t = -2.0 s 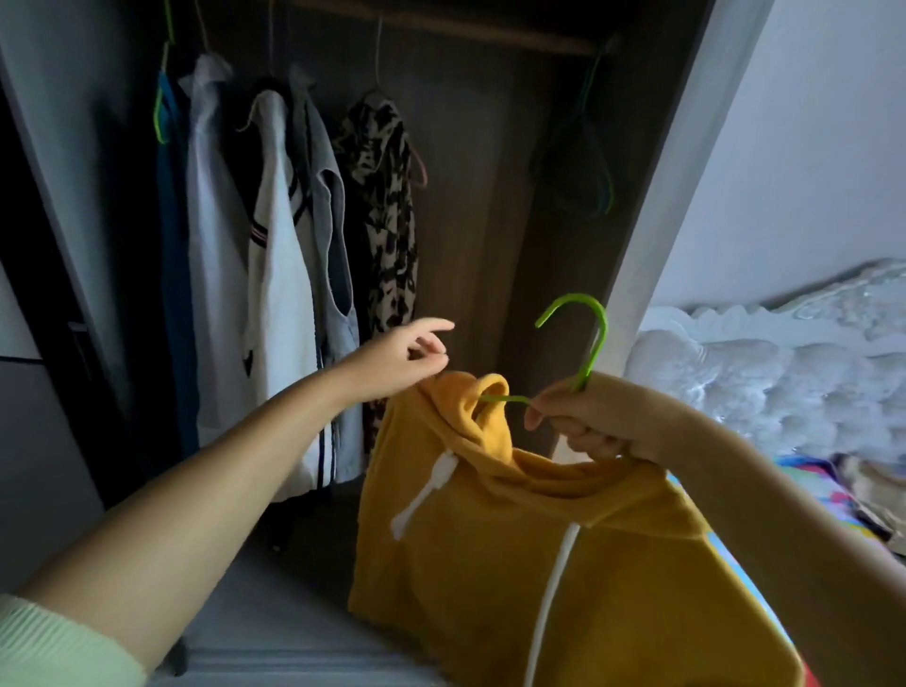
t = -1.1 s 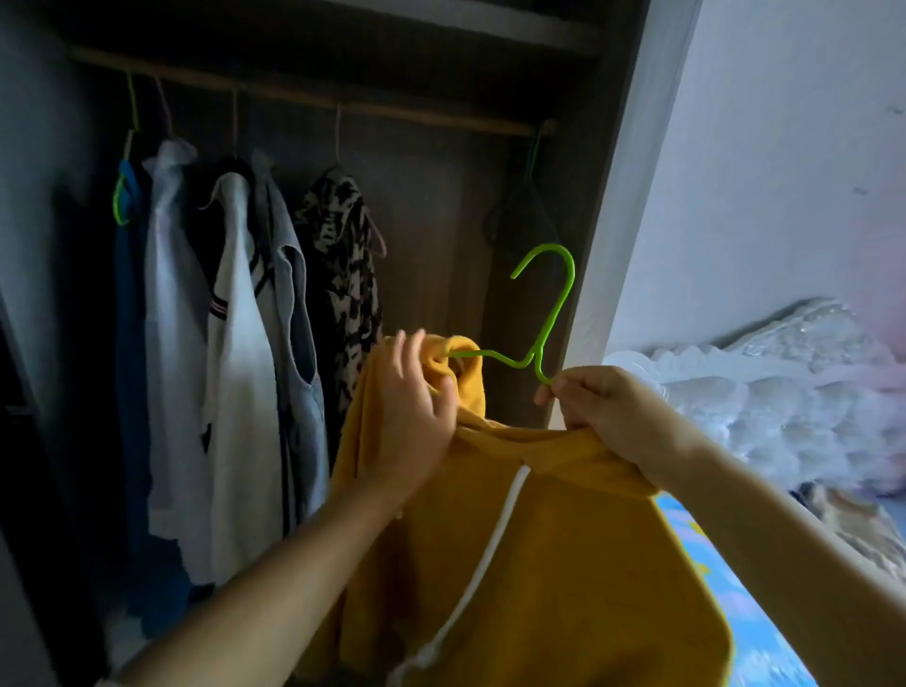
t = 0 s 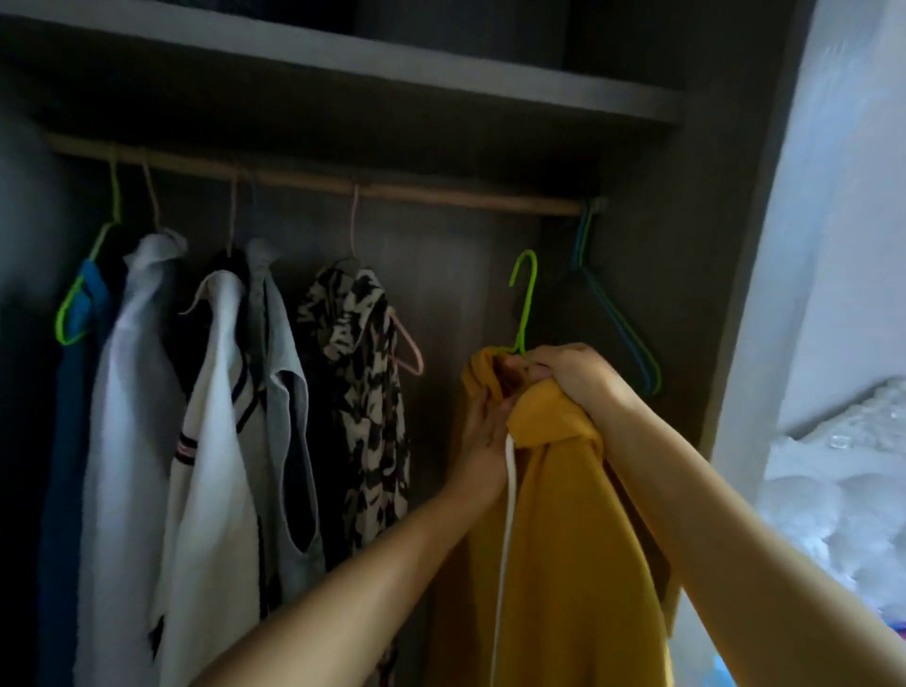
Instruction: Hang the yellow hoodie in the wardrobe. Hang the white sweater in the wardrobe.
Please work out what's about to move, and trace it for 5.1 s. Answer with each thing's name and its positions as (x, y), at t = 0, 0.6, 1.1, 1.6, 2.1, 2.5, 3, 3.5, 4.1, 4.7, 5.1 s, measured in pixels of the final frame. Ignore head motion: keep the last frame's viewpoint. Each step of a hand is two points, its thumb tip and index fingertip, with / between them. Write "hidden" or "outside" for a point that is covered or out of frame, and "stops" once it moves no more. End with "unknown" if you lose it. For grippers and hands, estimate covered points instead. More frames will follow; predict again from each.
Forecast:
yellow hoodie: (559, 545) (423, 362) (431, 433) (576, 609) stops
lime green hanger: (520, 344) (421, 243) stops
left hand: (519, 395)/(501, 368) (370, 290)/(378, 276) (425, 353)/(415, 319) outside outside unknown
right hand: (520, 354)/(504, 364) (418, 248)/(411, 257) (487, 311)/(495, 284) outside unknown

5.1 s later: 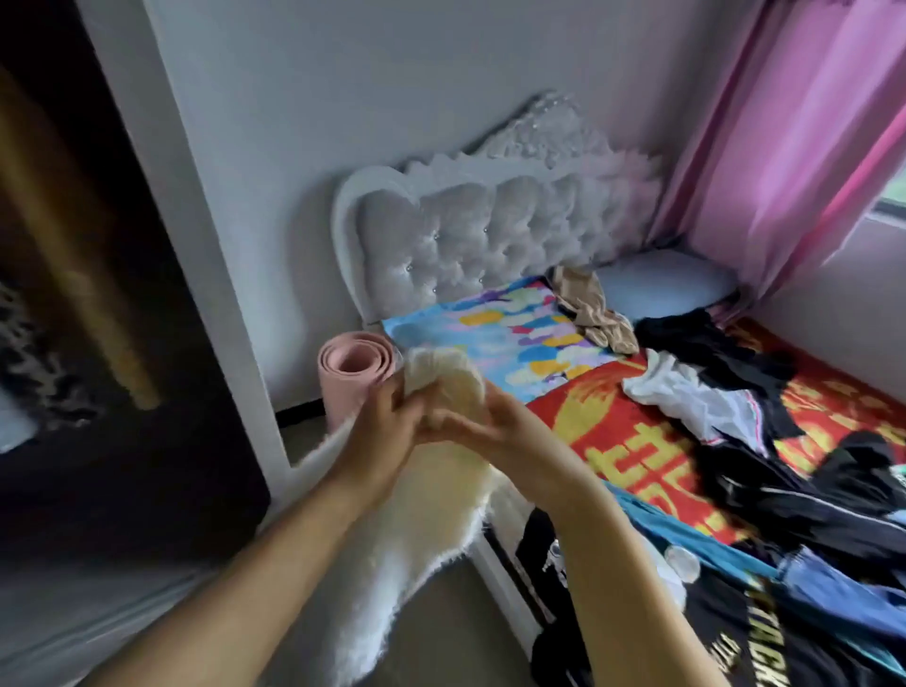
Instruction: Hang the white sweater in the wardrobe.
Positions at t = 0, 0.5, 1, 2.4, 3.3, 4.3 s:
fluffy white sweater: (389, 531) (255, 588) (80, 483) outside outside (54, 537)
blue hanger: outside outside outside outside outside (64, 430)
left hand: (434, 387)/(456, 371) (158, 468)/(142, 429) outside outside outside outside
right hand: (427, 419)/(418, 401) (167, 457)/(171, 460) outside outside outside (31, 417)/(33, 470)

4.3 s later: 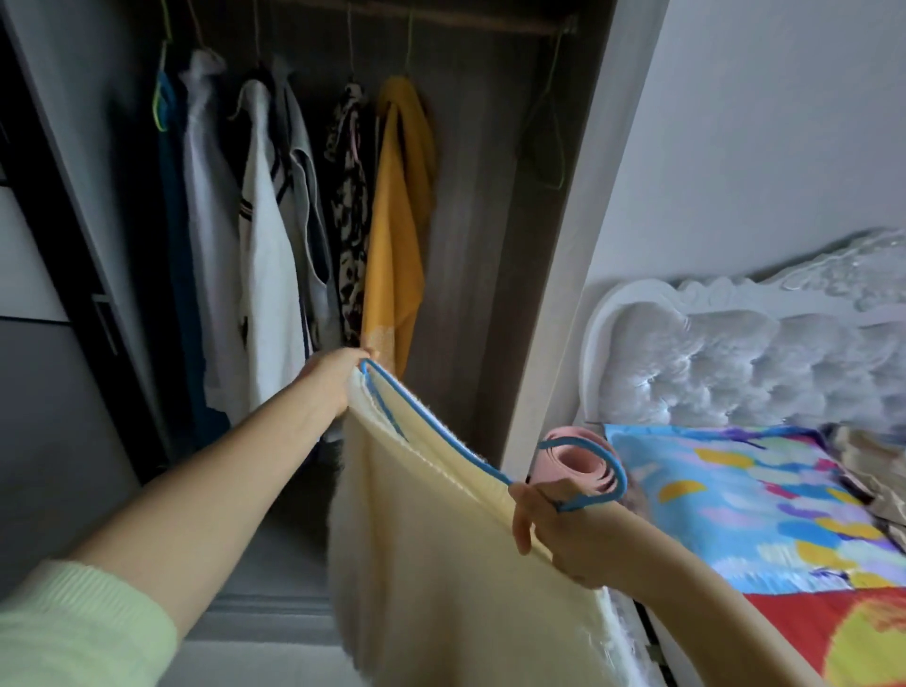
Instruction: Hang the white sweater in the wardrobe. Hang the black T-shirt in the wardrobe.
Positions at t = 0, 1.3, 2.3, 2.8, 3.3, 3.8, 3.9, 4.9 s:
fluffy white sweater: (453, 567) (536, 554) (560, 354) (517, 275) (489, 223) (485, 258) stops
blue hanger: (538, 500) (584, 426) (531, 166) (482, 103) (456, 69) stops
left hand: (380, 363)/(379, 364) (492, 388)/(522, 376) unknown
right hand: (513, 478)/(519, 528) (543, 428)/(561, 459) (547, 203)/(546, 235) unknown

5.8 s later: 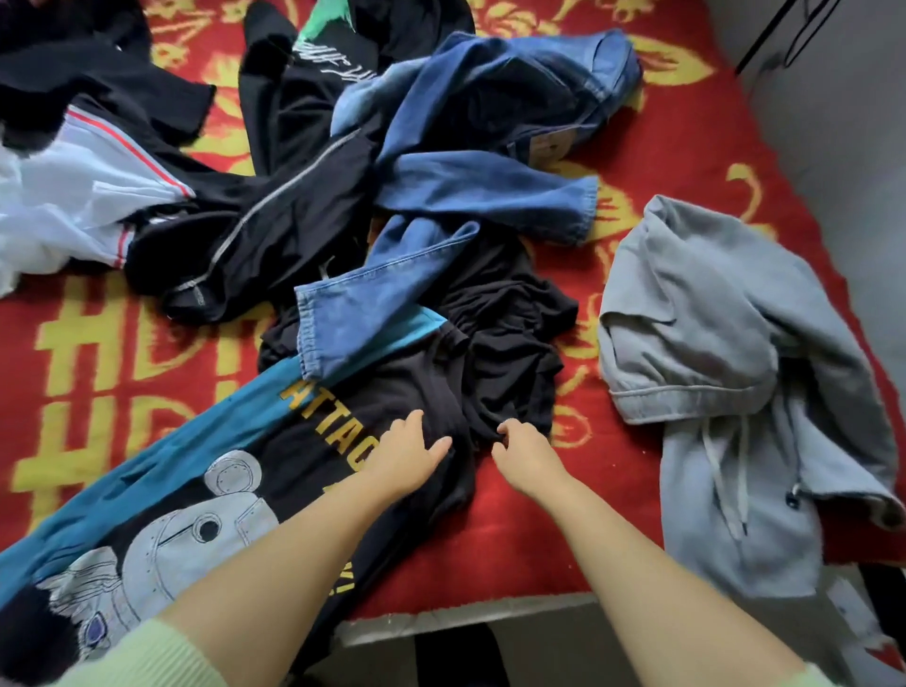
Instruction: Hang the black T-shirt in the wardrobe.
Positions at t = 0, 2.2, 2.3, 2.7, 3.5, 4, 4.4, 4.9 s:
black printed T-shirt with teal sleeves: (276, 496) outside outside hidden hidden hidden hidden hidden

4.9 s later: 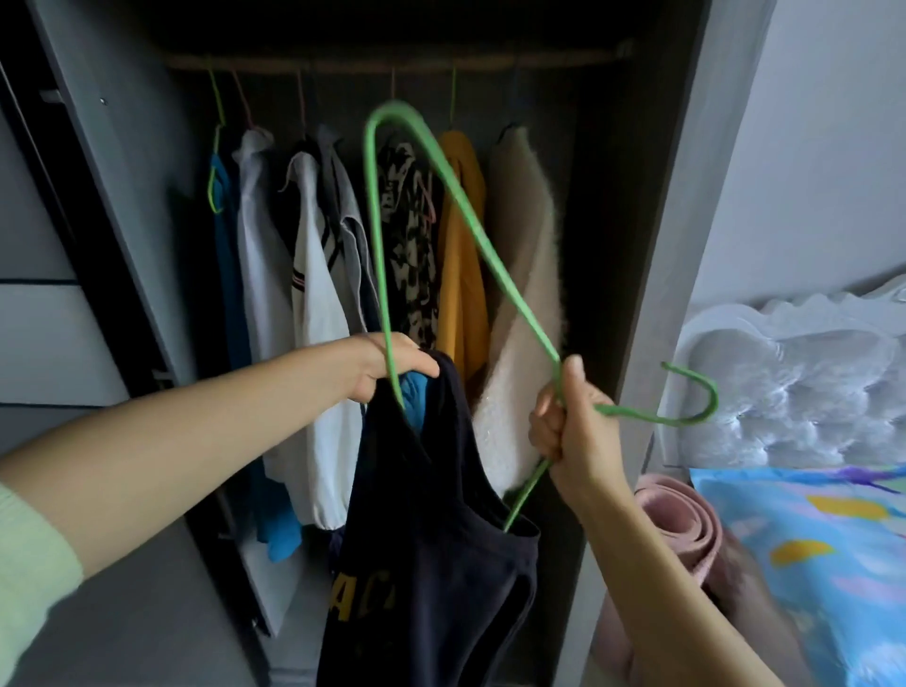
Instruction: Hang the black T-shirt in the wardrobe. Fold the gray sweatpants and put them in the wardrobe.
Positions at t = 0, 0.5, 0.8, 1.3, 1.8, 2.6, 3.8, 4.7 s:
black printed T-shirt with teal sleeves: (425, 545) (535, 579) (605, 622) (640, 621) (783, 506) (578, 234) (509, 292) hidden
pale green hanger: (573, 397) (594, 488) (600, 441) (646, 359) (732, 255) (556, 82) (530, 118) hidden
left hand: (432, 376)/(426, 374) (352, 387)/(382, 379) (453, 425)/(465, 429) (511, 374)/(480, 409) (601, 280)/(643, 313) (564, 132)/(583, 131) (596, 155)/(618, 146) unknown
right hand: (575, 349)/(549, 417) (545, 464)/(582, 524) (543, 448)/(557, 475) (738, 439)/(705, 452) (825, 307)/(789, 335) (567, 108)/(567, 121) (636, 173)/(621, 145) unknown

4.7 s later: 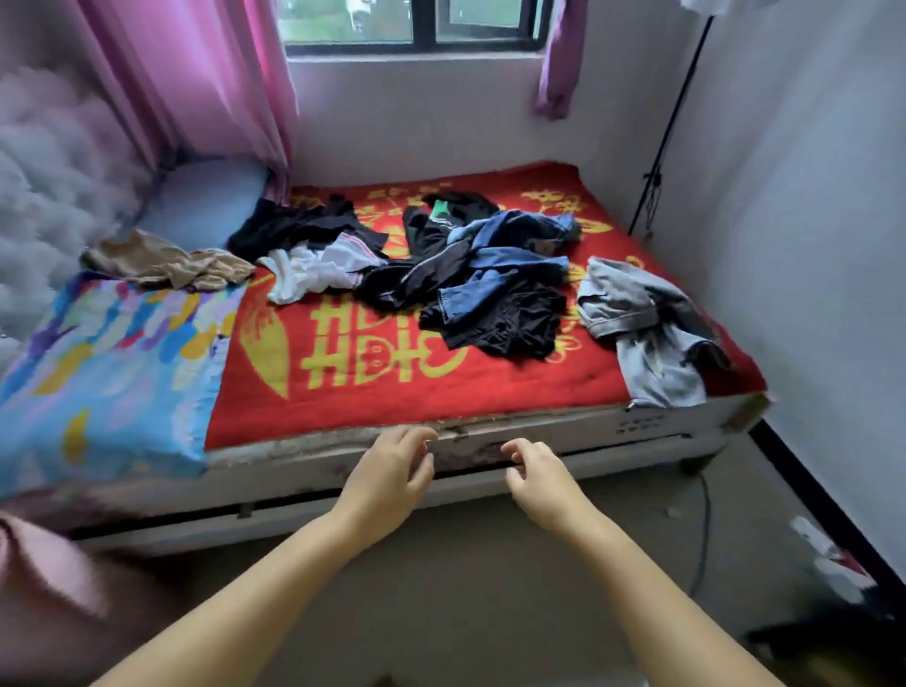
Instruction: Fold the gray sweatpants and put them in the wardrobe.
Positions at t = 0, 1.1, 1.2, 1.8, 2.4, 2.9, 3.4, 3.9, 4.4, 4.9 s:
gray sweatpants: (644, 326) (644, 326) (644, 326) (646, 320) (634, 302) (504, 278) (455, 244) (451, 257) (474, 234) (467, 249)
left hand: (433, 448)/(439, 425) (583, 288)/(580, 288) (599, 292)/(596, 293) (616, 342)/(611, 319) (573, 307)/(580, 311) (447, 242)/(456, 234) (333, 223)/(344, 211) (355, 218)/(361, 220) (371, 218)/(395, 222) (386, 234)/(381, 251)
right hand: (510, 464)/(501, 445) (645, 319)/(637, 320) (652, 312)/(643, 314) (642, 328)/(632, 317) (596, 316)/(597, 308) (570, 272)/(554, 263) (522, 173)/(497, 183) (522, 169)/(505, 174) (526, 160)/(505, 167) (545, 209)/(490, 204)

